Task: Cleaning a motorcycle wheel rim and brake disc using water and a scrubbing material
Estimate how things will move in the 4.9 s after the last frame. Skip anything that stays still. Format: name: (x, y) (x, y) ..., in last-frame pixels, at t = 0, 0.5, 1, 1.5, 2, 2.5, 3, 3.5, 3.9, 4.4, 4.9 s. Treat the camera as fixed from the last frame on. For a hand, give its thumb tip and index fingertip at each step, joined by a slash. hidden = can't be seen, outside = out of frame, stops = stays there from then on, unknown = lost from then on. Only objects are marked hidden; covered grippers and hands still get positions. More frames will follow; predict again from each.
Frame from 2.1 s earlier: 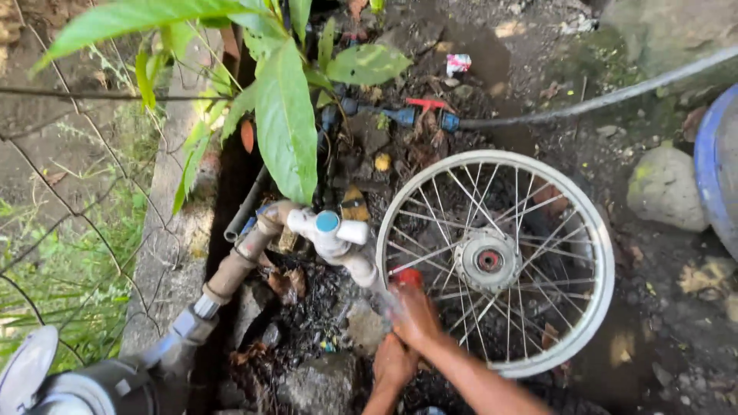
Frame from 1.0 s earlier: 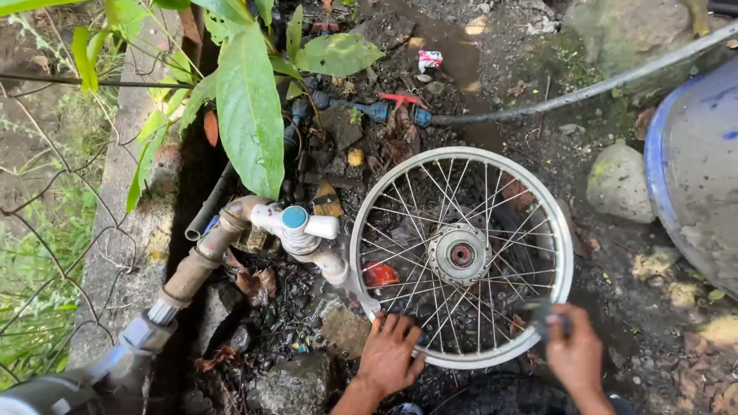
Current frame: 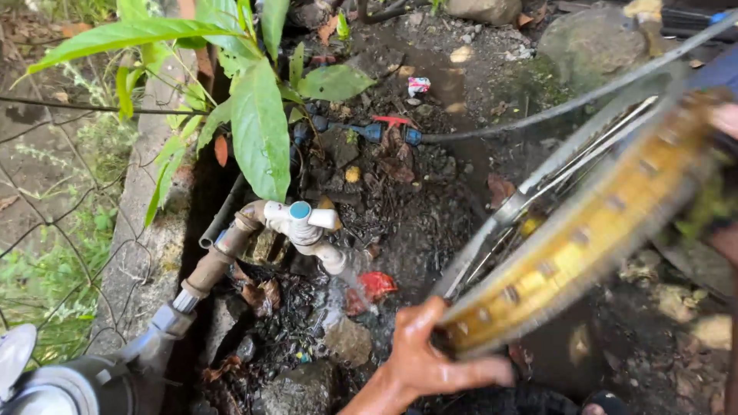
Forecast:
spoked motorcycle wheel with brake disc: (582, 213) (447, 232) (415, 251) (383, 279) (396, 276) (393, 286) stops
dark green scrubbing sponge: (539, 271) (485, 174) (444, 345) (394, 243) hidden hidden hidden hidden (411, 238) hidden hidden
left hand: (494, 374)/(442, 341) (390, 298)/(389, 289) (339, 306)/(344, 306) (311, 328)/(299, 357) (347, 324)/(336, 341) (347, 310)/(361, 318) (342, 311)/(360, 295) (366, 326)/(356, 305) (379, 319)/(345, 298) (383, 296)/(364, 265) (365, 263)/(367, 233)

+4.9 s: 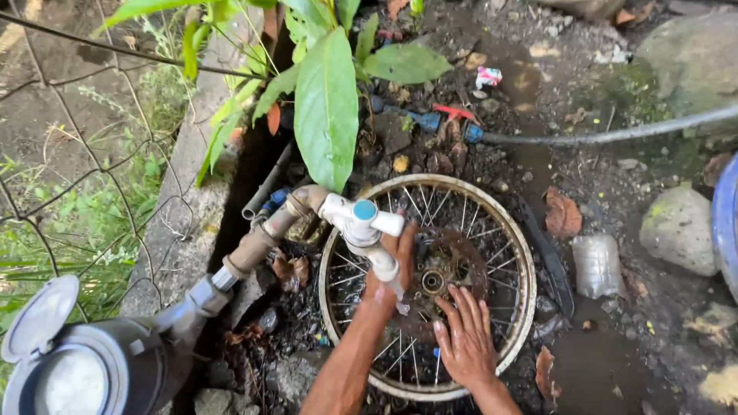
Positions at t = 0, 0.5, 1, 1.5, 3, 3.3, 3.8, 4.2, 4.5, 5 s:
dark green scrubbing sponge: hidden hidden (394, 280) hidden hidden (408, 317) hidden hidden hidden (432, 287)
left hand: (402, 257)/(410, 226) (383, 262)/(379, 245) (411, 296)/(402, 301) (475, 332)/(473, 324) (427, 226)/(422, 224) (423, 322)/(414, 326) (446, 281)/(429, 273) (449, 287)/(432, 290) (451, 288)/(434, 292) (445, 288)/(425, 289)
right hand: (439, 323)/(437, 297) (467, 280)/(459, 267) (469, 169)/(463, 164) (446, 196)/(438, 199) (492, 159)/(485, 156) (454, 184)/(453, 180) (413, 319)/(432, 309) outside (523, 361)/(520, 333) (567, 270)/(554, 267)

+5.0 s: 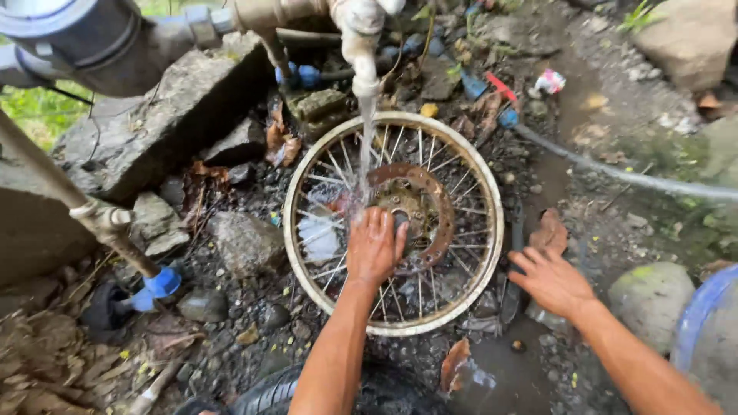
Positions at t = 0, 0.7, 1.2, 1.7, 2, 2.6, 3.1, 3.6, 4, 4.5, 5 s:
dark green scrubbing sponge: (399, 221) (404, 224) (398, 225) (374, 262) (379, 260) (378, 258) (378, 267) (379, 261) (384, 270) stops
long flat black strip: (513, 277) (513, 277) (530, 306) (356, 210) (346, 183) (310, 196) (275, 177) (268, 188) (309, 138) (319, 142) (310, 154)
left hand: (410, 227)/(391, 222) (409, 224)/(392, 225) (401, 223)/(388, 218) (373, 259)/(362, 263) (377, 262)/(370, 265) (375, 263)/(369, 265) (376, 265)/(373, 271) (375, 264)/(372, 271) (377, 263)/(374, 271) (375, 265)/(371, 272) (376, 266)/(368, 269)
right hand: (529, 288)/(518, 280) (544, 268)/(538, 261) (575, 277)/(546, 263) (405, 173)/(428, 181) (397, 169)/(419, 182) (381, 172)/(399, 179) (388, 158)/(403, 194) (376, 174)/(391, 193) (399, 158)/(411, 168) (400, 157)/(415, 167) (394, 165)/(408, 175)

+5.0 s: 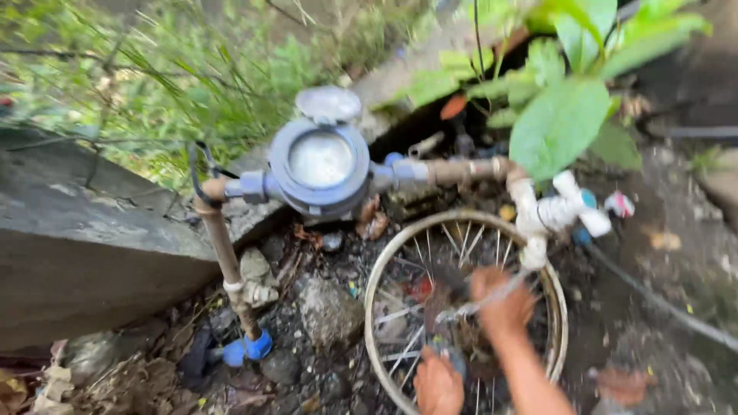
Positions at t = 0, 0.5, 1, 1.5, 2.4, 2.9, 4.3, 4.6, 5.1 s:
long flat black strip: (452, 282) (447, 276) (445, 269) (488, 244) (455, 262) (450, 249) hidden (480, 261) (484, 252)
left hand: (440, 352)/(427, 350) (442, 350)/(434, 355) (443, 354)/(434, 356) (443, 355)/(435, 361) (442, 356)/(434, 359) (440, 354)/(431, 360) (442, 357)/(433, 359) (446, 356)/(438, 361) (443, 350)/(432, 352)
right hand: (482, 266)/(490, 275) (481, 264)/(485, 274) (467, 290)/(476, 280) (480, 290)/(480, 260) (473, 307)/(456, 272) (460, 277)/(473, 312) (476, 311)/(464, 277) (475, 301)/(467, 297) (484, 302)/(475, 272)

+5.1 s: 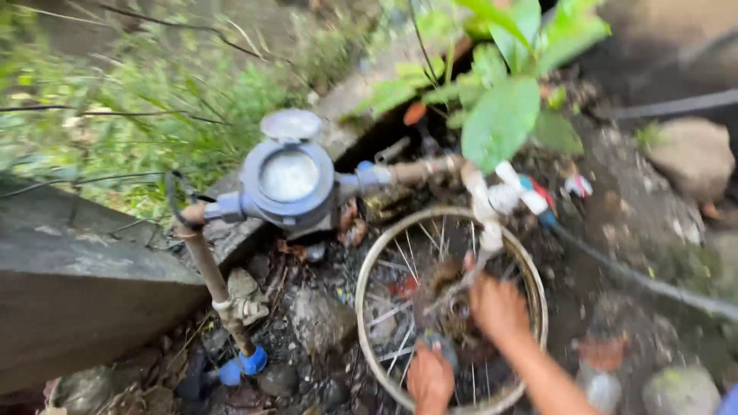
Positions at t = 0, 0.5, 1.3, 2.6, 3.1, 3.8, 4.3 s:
dark green scrubbing sponge: (437, 349) (442, 343) hidden hidden (427, 319) (426, 290) (425, 270)
long flat black strip: (461, 239) (464, 230) (340, 251) (289, 298) stops
left hand: (434, 337)/(425, 341) (437, 337)/(431, 344) (442, 350)/(436, 350) (424, 316)/(411, 282) (424, 316)/(414, 282) (411, 322)/(430, 288) (440, 308)/(456, 280)
right hand: (466, 285)/(454, 258) (464, 262)/(480, 288) (357, 292)/(353, 274) (456, 300)/(453, 291) (431, 310)/(421, 300) (462, 308)/(484, 285) (459, 304)/(485, 282)

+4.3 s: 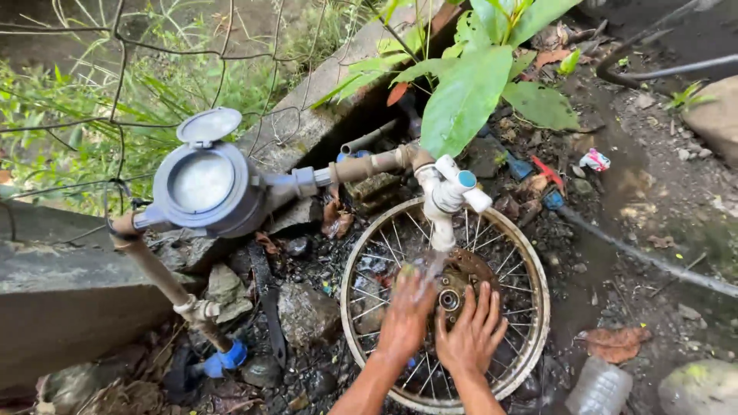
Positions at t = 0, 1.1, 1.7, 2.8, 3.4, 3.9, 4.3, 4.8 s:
spoked motorcycle wheel with brake disc: (445, 303) (445, 303) (445, 303) (451, 293) (525, 324) (515, 320) stops
dark green scrubbing sponge: (407, 274) (404, 288) (419, 281) hidden hidden hidden hidden (420, 250)
left hand: (423, 314)/(438, 285) (422, 337)/(434, 317) (424, 313)/(438, 290) (363, 268)/(358, 253) (410, 298)/(414, 296) (414, 276)/(404, 270) (425, 267)/(418, 259) (421, 269)/(411, 256)
right hand: (443, 310)/(473, 286) (464, 314)/(473, 292) (466, 316)/(474, 293) (464, 310)/(479, 290) (523, 298)/(565, 293) (497, 304)/(548, 291) stops

